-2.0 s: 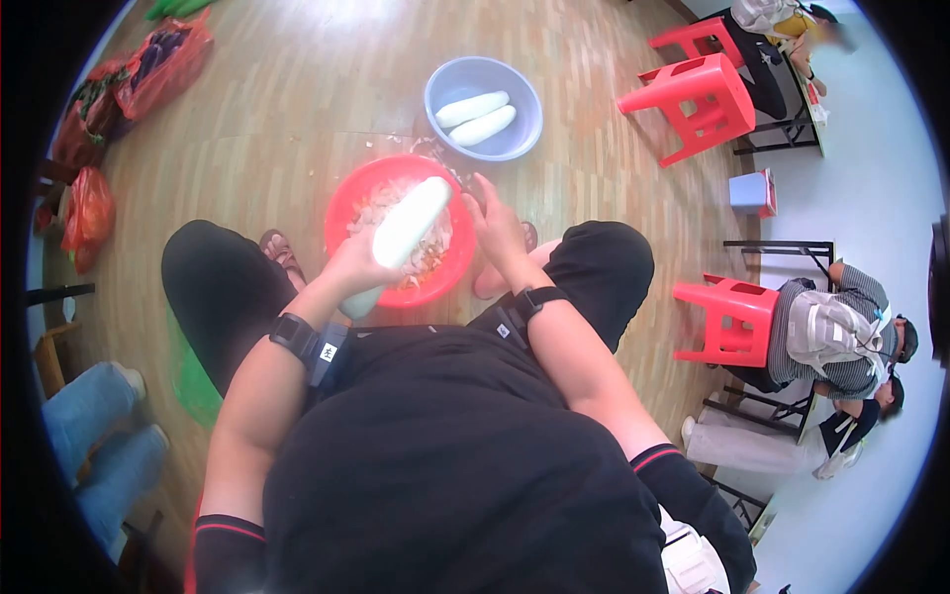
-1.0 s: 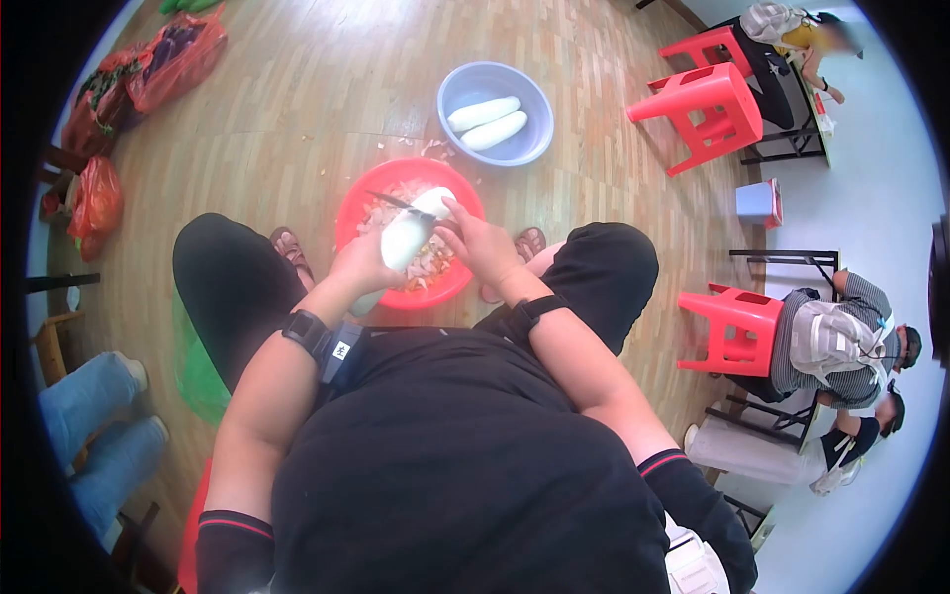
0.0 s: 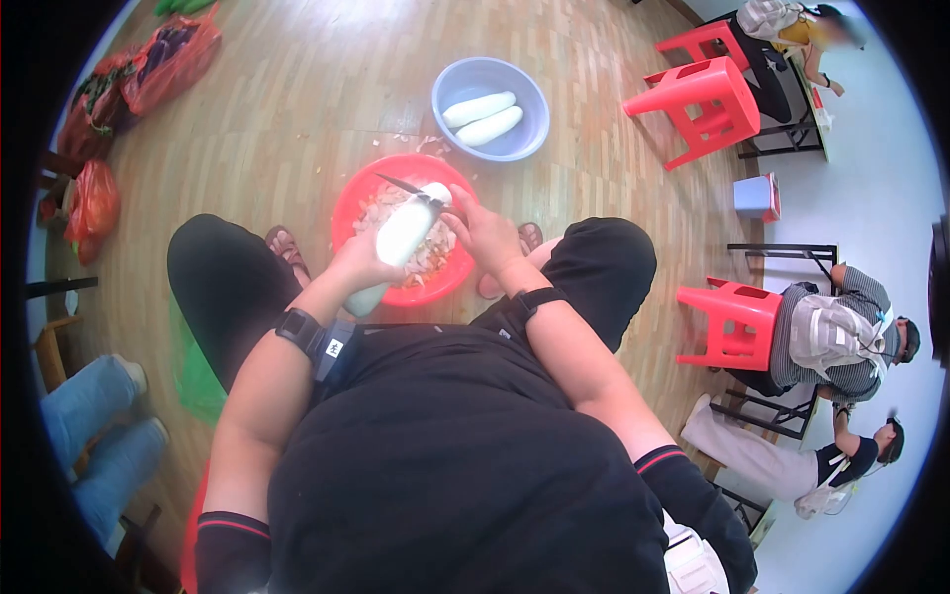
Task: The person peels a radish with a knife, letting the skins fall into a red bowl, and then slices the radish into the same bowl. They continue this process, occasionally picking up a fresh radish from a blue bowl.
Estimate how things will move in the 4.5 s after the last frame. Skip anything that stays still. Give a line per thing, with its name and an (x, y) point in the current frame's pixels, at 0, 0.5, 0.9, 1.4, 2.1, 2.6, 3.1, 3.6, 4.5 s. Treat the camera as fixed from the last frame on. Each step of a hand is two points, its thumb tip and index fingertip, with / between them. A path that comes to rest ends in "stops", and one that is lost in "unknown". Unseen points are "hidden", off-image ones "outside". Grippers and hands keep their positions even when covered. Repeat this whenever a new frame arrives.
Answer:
red-handled peeling knife: (425, 198) (421, 209) (448, 201) (454, 207) (388, 237) (393, 229) (448, 189) (436, 185) (451, 184)
left hand: (401, 275)/(385, 242) (395, 278)/(378, 235) (392, 283)/(369, 226) (392, 285)/(374, 242) (403, 257)/(397, 247) (406, 252)/(399, 241) (409, 248)/(409, 243) (412, 256)/(410, 247) (410, 272)/(408, 246)
right hand: (445, 219)/(458, 185) (440, 226)/(448, 195) (462, 215)/(477, 190) (464, 218)/(481, 202) (421, 253)/(418, 217) (426, 243)/(427, 208) (458, 210)/(467, 183) (455, 210)/(462, 177) (459, 210)/(472, 180)

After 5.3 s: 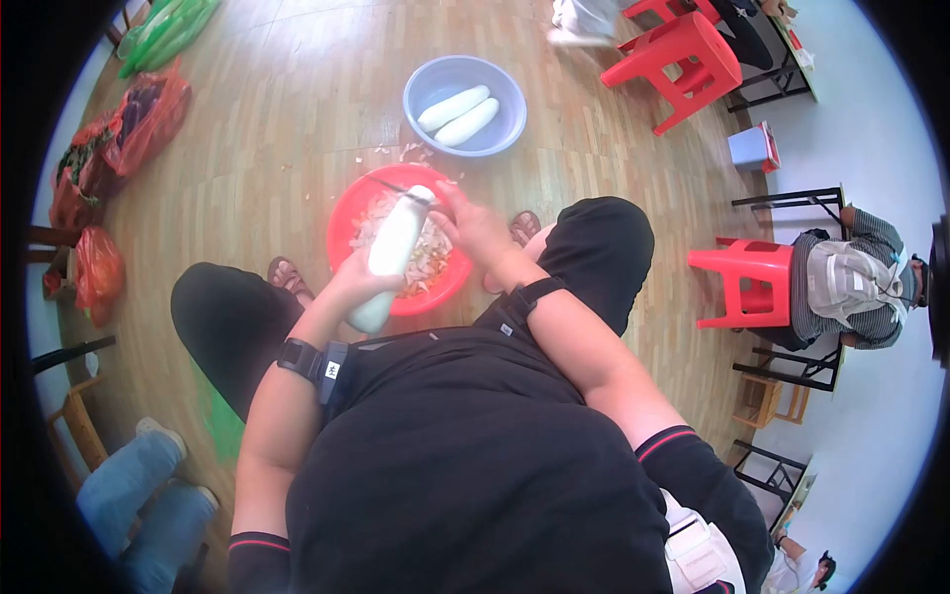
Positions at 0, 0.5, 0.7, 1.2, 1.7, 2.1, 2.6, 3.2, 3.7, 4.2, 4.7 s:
red-handled peeling knife: (420, 200) (422, 201) (387, 232) (387, 228) (377, 235) (415, 190) (420, 185) (422, 172) (412, 175) (432, 163) (418, 177)
left hand: (402, 284)/(395, 259) (391, 284)/(371, 251) (391, 287)/(369, 252) (393, 291)/(360, 245) (394, 283)/(368, 244) (396, 279)/(379, 246) (393, 276)/(377, 245) (399, 265)/(399, 250) (392, 252)/(398, 248) (395, 256)/(404, 253) (400, 266)/(401, 251)
right hand: (439, 216)/(449, 186) (438, 217)/(447, 185) (413, 246)/(414, 209) (417, 240)/(418, 208) (411, 249)/(410, 211) (436, 213)/(445, 181) (438, 207)/(448, 176) (447, 199)/(460, 169) (437, 200)/(446, 165) (447, 194)/(460, 162) (442, 199)/(456, 163)

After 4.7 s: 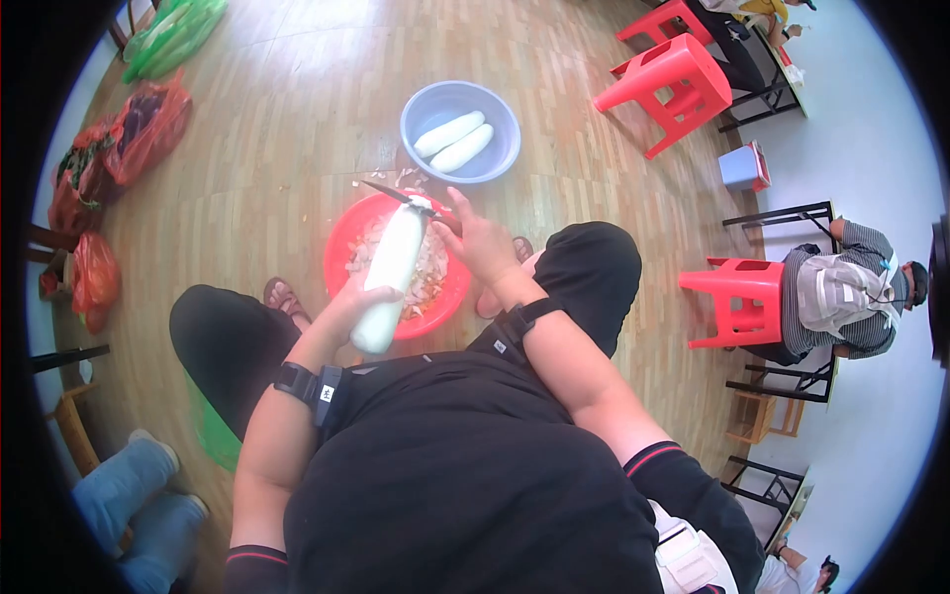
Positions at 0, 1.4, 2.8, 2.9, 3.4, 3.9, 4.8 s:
long white radish: (390, 275) (403, 259) (365, 266) (357, 269) (379, 245) (377, 239) (374, 250)
red-handled peeling knife: (416, 205) (441, 187) (455, 213) (452, 216) (493, 180) (465, 211) (390, 226)
left hand: (398, 293)/(398, 277) (397, 282)/(405, 265) (383, 283)/(377, 271) (376, 272)/(372, 267) (395, 255)/(393, 250) (396, 251)/(387, 240) (396, 273)/(385, 255)
right hand: (438, 227)/(452, 191) (441, 216)/(419, 225) (449, 231)/(450, 223) (446, 232)/(449, 224) (501, 203)/(484, 205) (478, 228)/(477, 219) (417, 250)/(419, 221)

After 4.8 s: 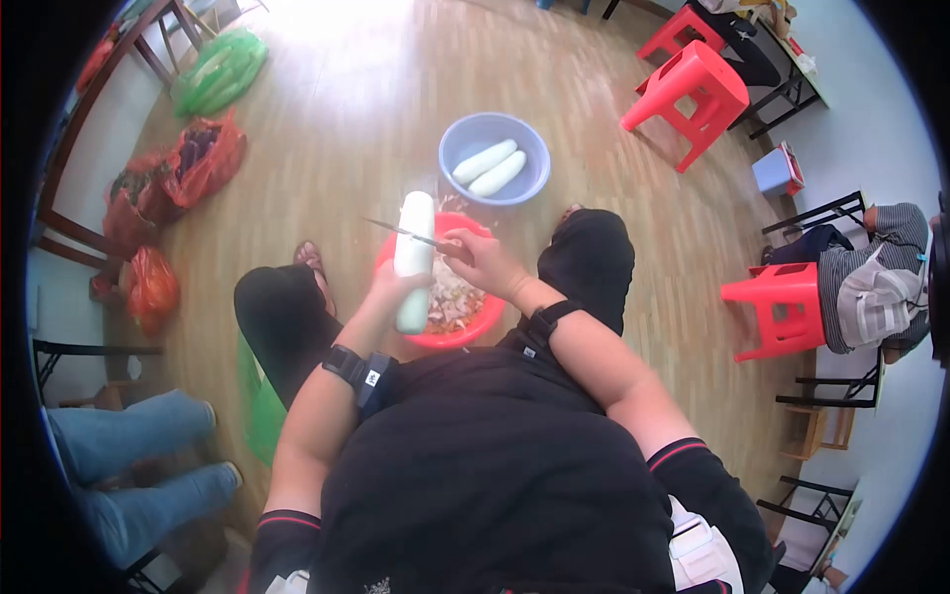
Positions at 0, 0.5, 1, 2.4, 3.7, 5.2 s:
long white radish: (414, 261) (416, 268) (420, 271) (428, 283) (416, 284) (421, 269)
red-handled peeling knife: (426, 241) (413, 255) (414, 262) (441, 228) (450, 238) (422, 254)
left hand: (432, 279)/(424, 266) (434, 286)/(430, 268) (438, 294)/(431, 273) (435, 309)/(417, 281) (428, 301)/(421, 291) (423, 282)/(432, 277)
right hand: (449, 259)/(450, 236) (438, 269)/(437, 239) (442, 274)/(440, 240) (463, 245)/(472, 213) (459, 249)/(468, 234) (450, 273)/(453, 235)

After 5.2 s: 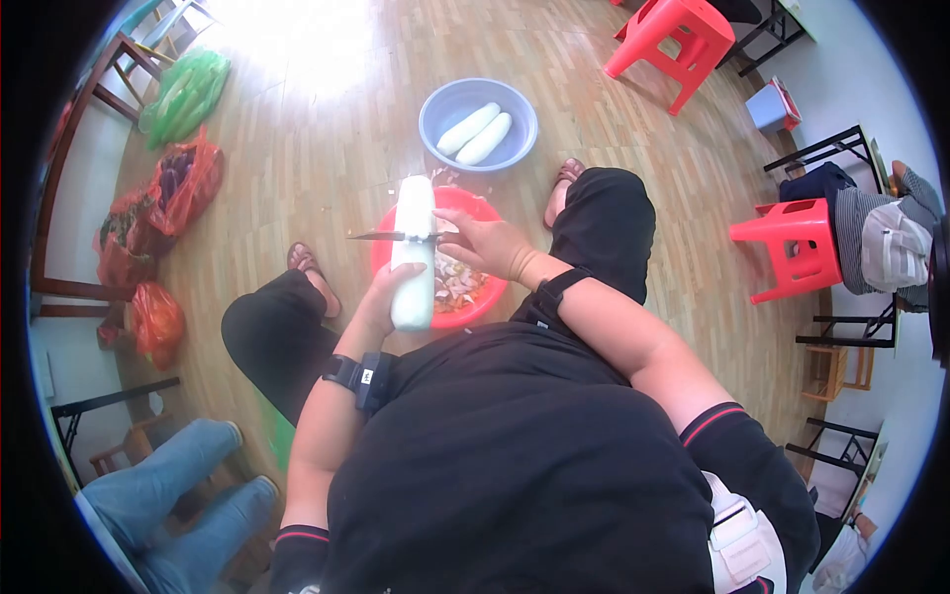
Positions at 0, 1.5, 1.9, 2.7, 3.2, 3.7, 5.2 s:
long white radish: (414, 252) (422, 263) (410, 264) (416, 267) stops
red-handled peeling knife: (411, 238) (451, 190) (448, 175) (423, 212) (425, 210) (430, 205) (435, 199)
left hand: (418, 267)/(427, 259) (426, 277)/(432, 271) (421, 273)/(425, 267) (425, 285)/(423, 269) (425, 292)/(422, 269) (424, 295)/(423, 272) (425, 300)/(416, 273)
right hand: (445, 252)/(442, 211) (469, 212)/(478, 182) (463, 202)/(459, 189) (446, 230)/(453, 194) (448, 226)/(455, 187) (453, 220)/(463, 183) (455, 216)/(465, 179)

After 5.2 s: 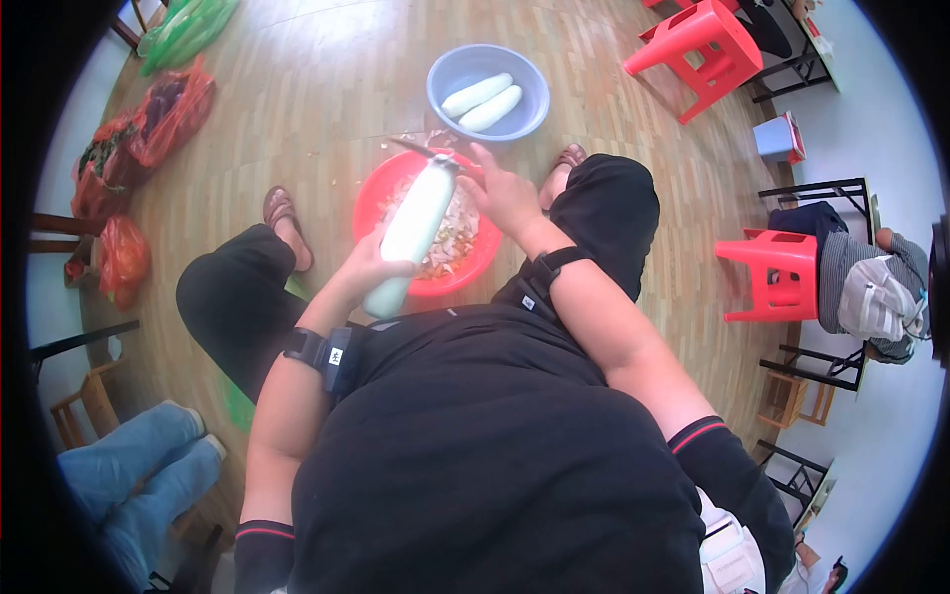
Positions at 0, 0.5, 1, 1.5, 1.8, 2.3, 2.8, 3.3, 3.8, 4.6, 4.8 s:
long white radish: (410, 236) (394, 226) (396, 223) (399, 224) (405, 228) (399, 239) (386, 238) (387, 235) (382, 221) (345, 190) (356, 201)
red-handled peeling knife: (442, 160) (397, 215) (405, 200) (408, 201) (406, 204) (438, 179) (473, 191) (470, 194) (452, 196) (463, 166) (463, 173)
left hand: (417, 267)/(409, 236) (408, 252)/(401, 234) (410, 247)/(401, 230) (411, 251)/(406, 231) (411, 255)/(407, 233) (404, 261)/(401, 247) (404, 257)/(394, 246) (406, 254)/(394, 249) (400, 244)/(389, 231) (365, 210)/(368, 196) (371, 206)/(372, 197)
right hand: (461, 182)/(478, 145) (427, 226)/(426, 179) (433, 215)/(436, 171) (433, 216)/(440, 176) (438, 219)/(439, 174) (456, 198)/(462, 162) (477, 210)/(488, 209) (473, 213)/(483, 209) (462, 219)/(472, 217) (464, 194)/(470, 187) (463, 195)/(469, 186)

